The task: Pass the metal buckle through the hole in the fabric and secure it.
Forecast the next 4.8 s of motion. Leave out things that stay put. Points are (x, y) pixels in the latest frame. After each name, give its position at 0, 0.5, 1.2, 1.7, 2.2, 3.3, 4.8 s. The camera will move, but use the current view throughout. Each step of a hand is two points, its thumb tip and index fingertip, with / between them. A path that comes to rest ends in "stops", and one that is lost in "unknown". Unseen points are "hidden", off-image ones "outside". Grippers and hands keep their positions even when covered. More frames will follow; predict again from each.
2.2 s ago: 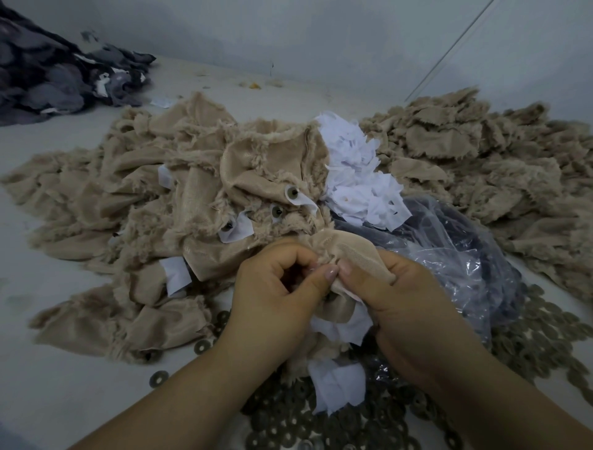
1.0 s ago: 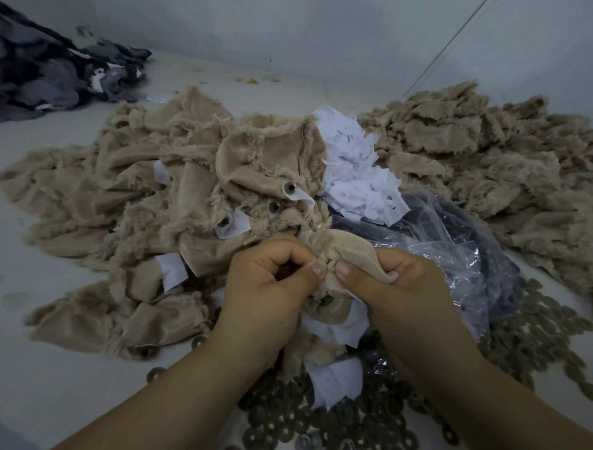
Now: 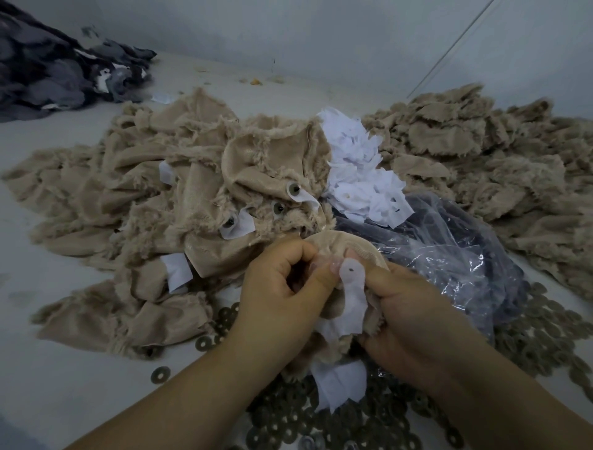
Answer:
tan plush fabric piece with white strip: (343, 295) (341, 296) (341, 290) (339, 292) (334, 288) (336, 284) (345, 289)
left hand: (338, 256)/(327, 276) (317, 247)/(313, 279) (313, 246)/(311, 280) (316, 243)/(316, 276) (315, 241)/(321, 266) (328, 247)/(323, 275) (331, 260)/(325, 280)
right hand: (336, 252)/(306, 257) (330, 256)/(301, 255) (330, 266)/(296, 257) (333, 257)/(298, 254) (345, 280)/(314, 254) (334, 271)/(326, 251) (336, 272)/(345, 248)

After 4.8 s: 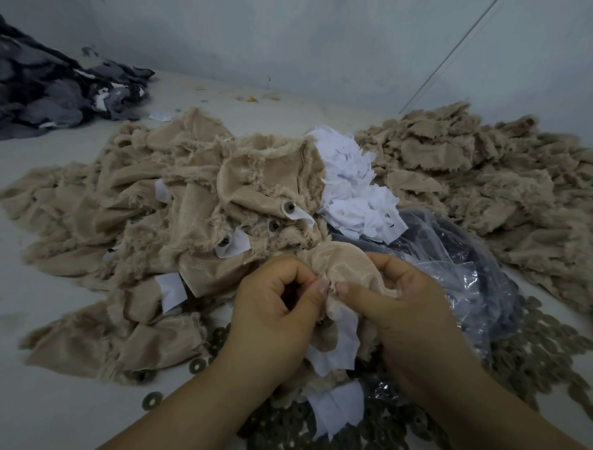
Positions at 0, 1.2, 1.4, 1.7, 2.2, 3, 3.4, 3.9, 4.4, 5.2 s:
tan plush fabric piece with white strip: (341, 308) (345, 307) (343, 306) (339, 304) (340, 308) (338, 313) (342, 315) (336, 315) (331, 317) (343, 322)
left hand: (326, 279)/(320, 299) (327, 281)/(326, 286) (327, 282)/(327, 291) (323, 290)/(327, 300) (321, 284)/(321, 290) (332, 291)/(344, 278) (342, 298)/(337, 299) (332, 284)/(328, 293) (330, 285)/(325, 293) (325, 280)/(316, 284)

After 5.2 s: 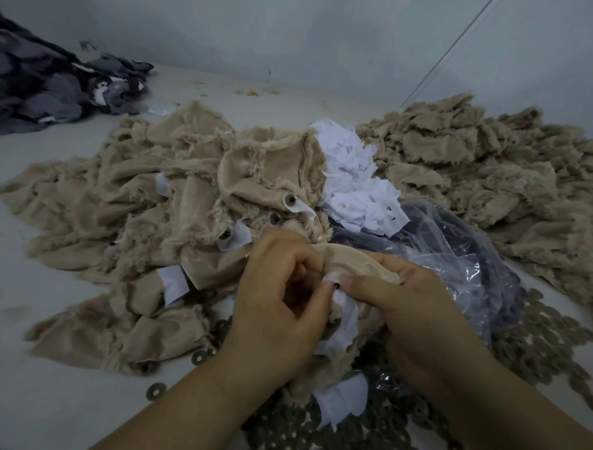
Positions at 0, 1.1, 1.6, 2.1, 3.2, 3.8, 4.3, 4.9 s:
tan plush fabric piece with white strip: (345, 314) (290, 302) (303, 306) (295, 303) (324, 355) (307, 349) (308, 348) (307, 358)
small metal washer: hidden hidden hidden hidden (325, 274) (302, 291) (301, 292) (299, 298)
left hand: (326, 272)/(318, 276) (253, 258)/(281, 264) (270, 282)/(297, 277) (251, 277)/(280, 265) (296, 311)/(319, 301) (294, 302)/(298, 287) (297, 304)/(296, 299) (297, 306)/(300, 300)
right hand: (334, 287)/(332, 263) (275, 392)/(269, 370) unknown

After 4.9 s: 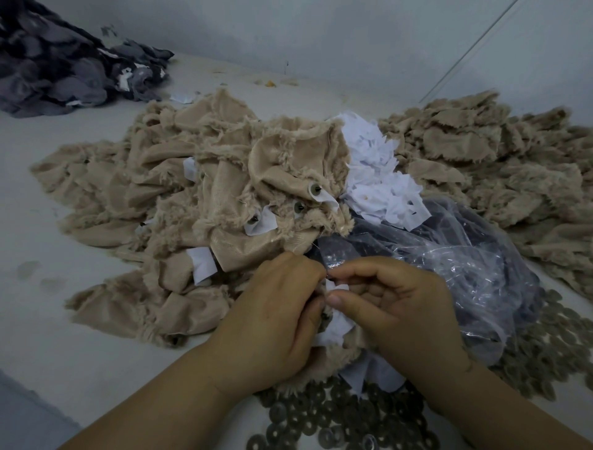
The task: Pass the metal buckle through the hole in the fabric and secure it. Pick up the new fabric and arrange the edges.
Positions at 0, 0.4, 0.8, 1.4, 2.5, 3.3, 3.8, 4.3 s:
tan plush fabric piece with white strip: (332, 339) (330, 342) (329, 339) (334, 343) (329, 327) (301, 194) (294, 182) (291, 158)
small metal washer: (327, 281) (327, 286) (319, 285) (323, 293) hidden hidden hidden hidden
clear plastic bag of dark parts: (456, 265) (456, 265) (456, 265) (456, 265) (456, 265) (456, 265) (450, 252) (393, 283)
left hand: (322, 290)/(324, 286) (328, 294)/(329, 289) (324, 289)/(315, 289) (325, 293)/(319, 291) (303, 259)/(302, 270) (294, 163)/(300, 162) (292, 193)/(285, 186) (332, 207)/(339, 212)
right hand: (327, 297)/(331, 269) (318, 302)/(338, 275) (331, 288)/(325, 269) (333, 304)/(331, 279) (350, 265)/(342, 263) (344, 283)/(331, 247) (355, 273)/(337, 246) (423, 235)/(420, 220)

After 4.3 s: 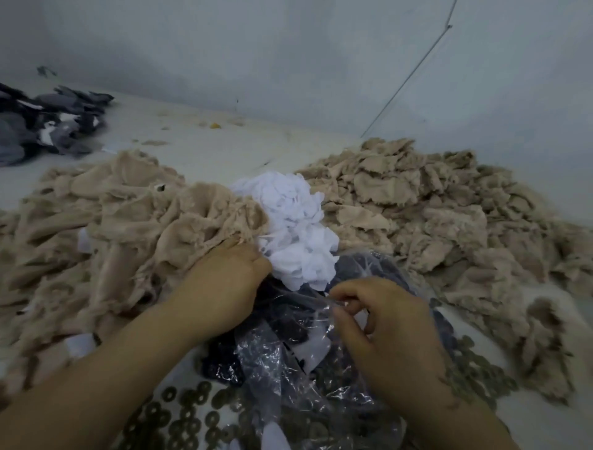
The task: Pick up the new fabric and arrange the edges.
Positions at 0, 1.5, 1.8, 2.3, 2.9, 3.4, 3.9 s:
clear plastic bag of dark parts: (320, 348) (333, 394) stops
bunch of tan plush fabric pieces: (385, 186) (391, 200) (389, 200) (413, 206) (408, 249) (430, 259) (430, 259)
plain tan plush fabric piece: hidden hidden hidden hidden hidden (381, 246) (357, 274)
left hand: (250, 279)/(260, 281) (379, 231)/(376, 176) (383, 220)/(385, 218) (409, 209)/(410, 217) (362, 250)/(360, 233) (381, 254)/(391, 259) (336, 243)/(347, 260)
right hand: (330, 311)/(326, 296) (394, 242)/(423, 185) (387, 233)/(405, 185) (409, 209)/(416, 213) (424, 278)/(468, 245) (380, 284)/(379, 246) (383, 290)/(368, 270)

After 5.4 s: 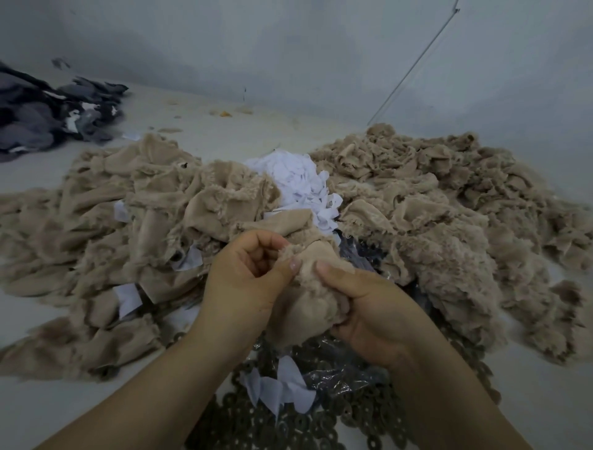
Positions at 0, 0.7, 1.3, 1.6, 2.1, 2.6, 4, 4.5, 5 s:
plain tan plush fabric piece: (310, 292) (315, 292) (325, 282) (325, 278) (330, 283) (327, 288) (319, 293) (321, 312) (322, 313)
left hand: (298, 261)/(290, 246) (307, 252)/(292, 267) (297, 230)/(287, 267) (295, 249)/(305, 264) (302, 246)/(298, 273) (303, 245)/(298, 273) (301, 261)/(300, 276) (316, 266)/(302, 284) (309, 258)/(298, 289)
right hand: (317, 268)/(295, 274) (355, 232)/(304, 248) (343, 245)/(303, 252) (322, 251)/(297, 253) (354, 235)/(310, 249) (323, 253)/(296, 257) (303, 259)/(284, 260) (328, 253)/(302, 263) (313, 258)/(289, 268)

